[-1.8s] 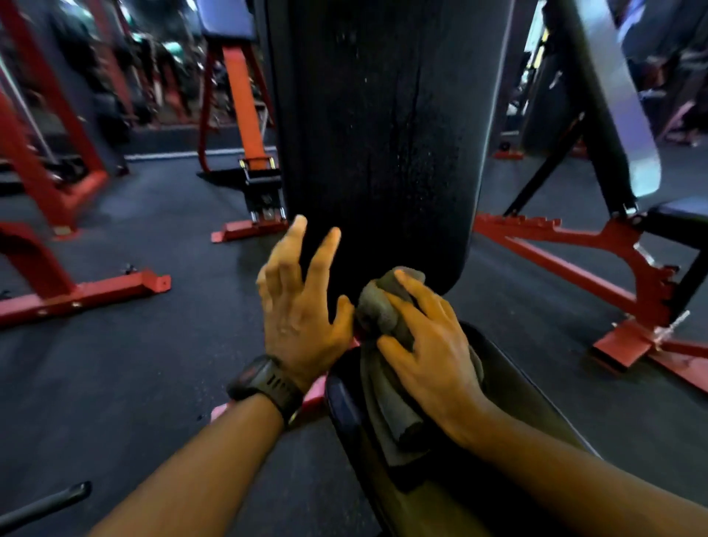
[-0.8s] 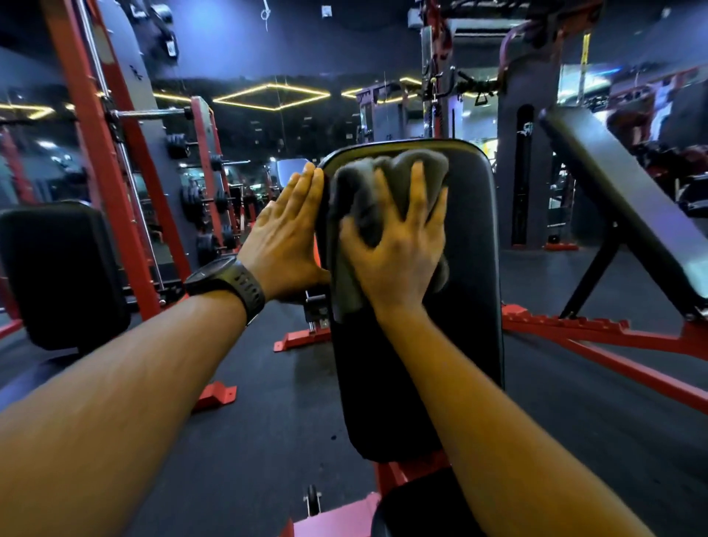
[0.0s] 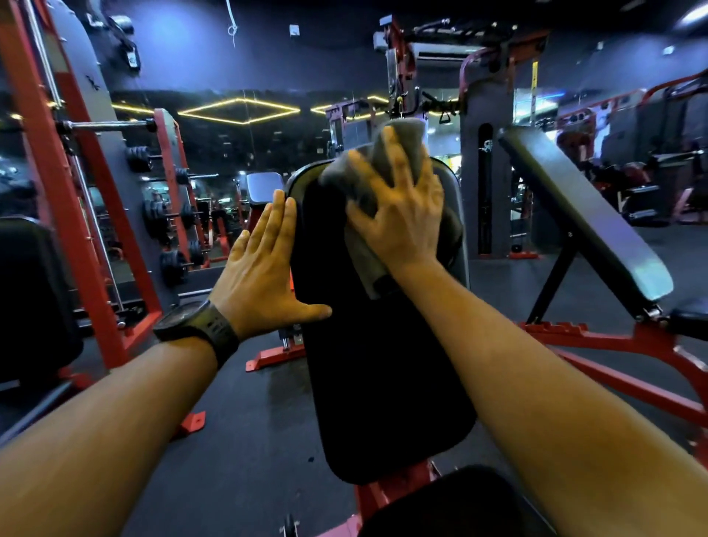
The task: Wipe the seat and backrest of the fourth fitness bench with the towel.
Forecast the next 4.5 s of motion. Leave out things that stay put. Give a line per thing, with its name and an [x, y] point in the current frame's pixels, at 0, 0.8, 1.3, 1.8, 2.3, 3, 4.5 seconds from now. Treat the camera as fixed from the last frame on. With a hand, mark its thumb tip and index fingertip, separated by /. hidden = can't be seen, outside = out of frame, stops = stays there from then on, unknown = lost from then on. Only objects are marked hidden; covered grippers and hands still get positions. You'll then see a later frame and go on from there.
dark gray towel: [389, 205] [429, 260] [427, 247] [413, 292] [417, 261] [386, 314] [431, 350]
left hand: [332, 311]/[289, 199] [331, 311]/[287, 204] [333, 315]/[288, 210] [341, 342]/[293, 234] [339, 352]/[294, 246] [342, 354]/[295, 251] [344, 392]/[300, 282]
right hand: [350, 200]/[359, 152] [401, 241]/[437, 212] [397, 232]/[424, 202] [382, 277]/[413, 245] [390, 254]/[408, 216] [351, 310]/[372, 269] [406, 338]/[434, 305]

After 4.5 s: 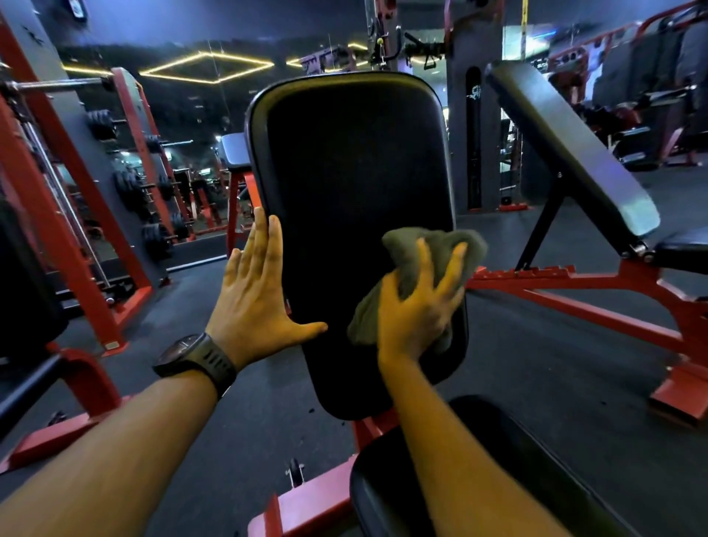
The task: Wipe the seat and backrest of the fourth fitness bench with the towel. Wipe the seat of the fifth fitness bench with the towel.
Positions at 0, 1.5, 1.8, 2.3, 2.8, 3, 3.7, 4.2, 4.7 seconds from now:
dark gray towel: [417, 283] [444, 319] [353, 340] [370, 376] [418, 361] [371, 370] [320, 388] [139, 344] outside
left hand: [330, 329]/[273, 219] [333, 344]/[279, 239] [335, 347]/[282, 248] [336, 361]/[283, 256] [337, 361]/[284, 259] [342, 358]/[285, 259] [304, 346]/[279, 276] [117, 266]/[129, 281] outside
right hand: [391, 273]/[419, 238] [428, 299]/[463, 280] [322, 329]/[340, 291] [355, 361]/[394, 338] [409, 348]/[443, 337] [358, 346]/[385, 318] [292, 375]/[330, 337] [160, 295]/[226, 278] outside

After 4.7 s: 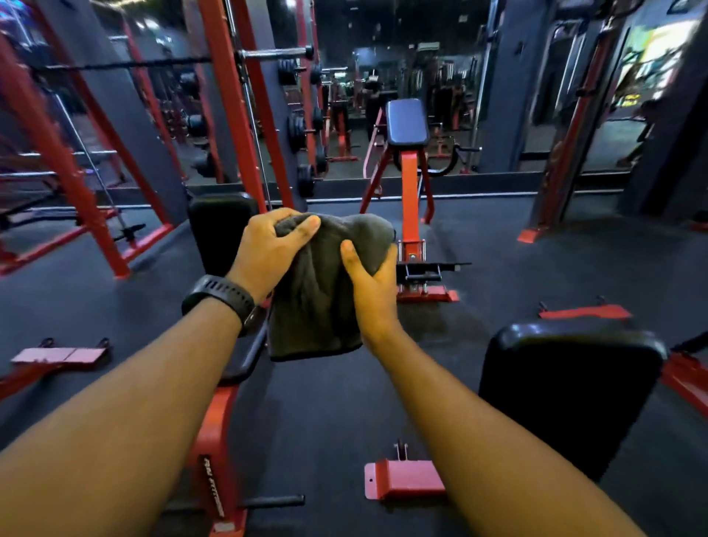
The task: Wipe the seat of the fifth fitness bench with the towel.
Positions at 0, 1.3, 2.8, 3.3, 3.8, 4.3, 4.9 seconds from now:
dark gray towel: [325, 283] [468, 108] outside outside outside outside outside
left hand: [316, 220]/[317, 226] [459, 73]/[457, 74] outside outside outside outside outside
right hand: [343, 248]/[362, 238] [496, 70]/[521, 72] outside outside outside outside outside

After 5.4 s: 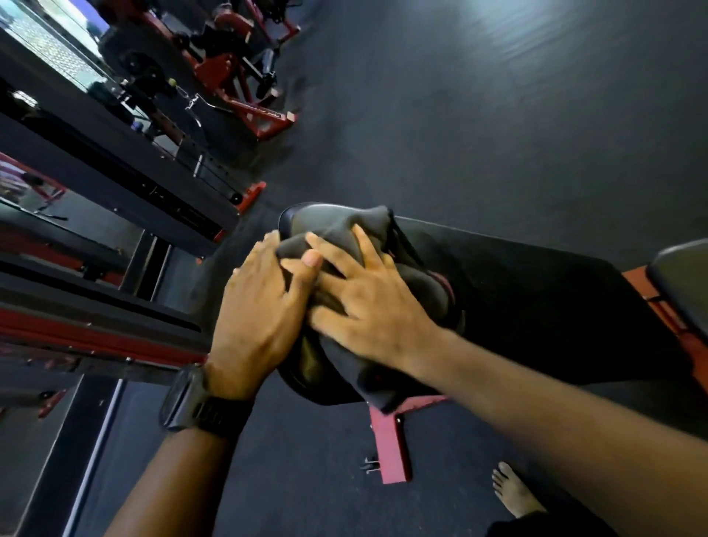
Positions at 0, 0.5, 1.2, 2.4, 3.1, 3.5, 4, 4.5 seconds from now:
dark gray towel: [371, 304] [426, 315] [419, 294] [455, 258] [541, 308] [494, 258] [508, 261] [515, 262]
left hand: [310, 252]/[289, 228] [331, 272]/[280, 231] [372, 271]/[326, 223] [422, 269]/[377, 227] [441, 274]/[395, 229] [453, 270]/[405, 230] [476, 271]/[428, 233] [494, 264]/[447, 234]
right hand: [303, 309]/[285, 254] [372, 336]/[360, 278] [364, 308]/[349, 251] [419, 260]/[409, 220] [505, 296]/[502, 263] [466, 247]/[459, 221] [481, 254]/[470, 227] [487, 250]/[476, 225]

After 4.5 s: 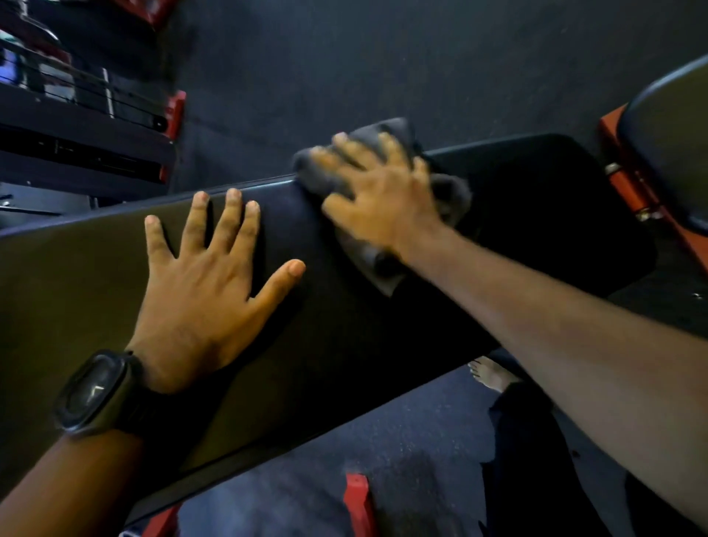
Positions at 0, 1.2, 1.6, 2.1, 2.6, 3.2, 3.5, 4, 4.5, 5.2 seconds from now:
dark gray towel: [382, 200] [505, 227] [468, 182] [473, 195] [488, 199] [515, 183] [554, 257] [587, 242] [611, 221] [579, 227]
left hand: [293, 258]/[252, 199] [397, 226]/[342, 176] [422, 208]/[369, 167] [438, 206]/[385, 165] [453, 203]/[402, 161] [475, 200]/[422, 158] [481, 201]/[432, 157] [503, 195]/[452, 152] [516, 190]/[468, 148] [538, 180]/[491, 147]
right hand: [328, 201]/[321, 153] [455, 218]/[463, 172] [420, 179]/[416, 134] [428, 197]/[414, 154] [439, 198]/[426, 155] [474, 176]/[465, 134] [502, 251]/[503, 203] [537, 218]/[545, 180] [573, 194]/[577, 159] [529, 214]/[525, 177]

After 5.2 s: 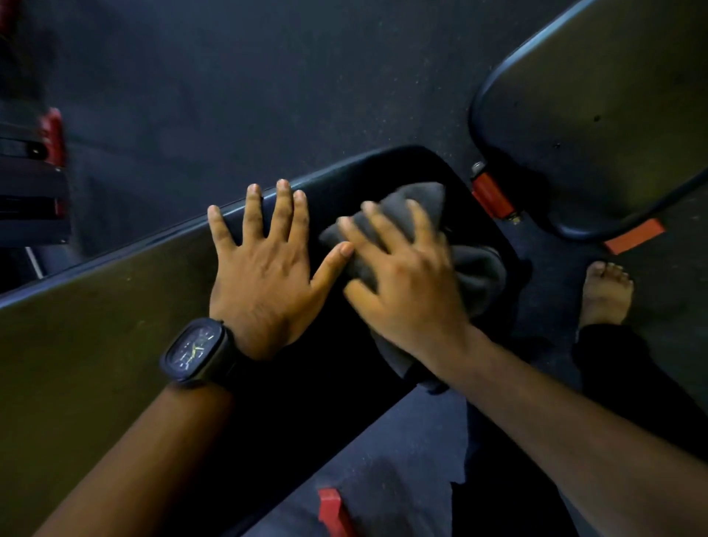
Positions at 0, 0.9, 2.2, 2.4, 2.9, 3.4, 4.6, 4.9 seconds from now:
dark gray towel: [414, 277] [441, 211] [426, 219] [496, 254] [414, 189] [495, 243] [614, 42] [597, 175]
left hand: [340, 240]/[299, 190] [354, 224]/[315, 181] [364, 219]/[322, 177] [378, 210]/[335, 171] [381, 179]/[342, 149] [419, 174]/[388, 145] [534, 180]/[472, 81] [514, 170]/[471, 87]
right hand: [351, 274]/[349, 219] [391, 191]/[397, 147] [384, 212]/[380, 163] [462, 228]/[482, 184] [362, 183]/[348, 144] [455, 234]/[452, 186] [540, 79]/[550, 7] [520, 205]/[537, 138]

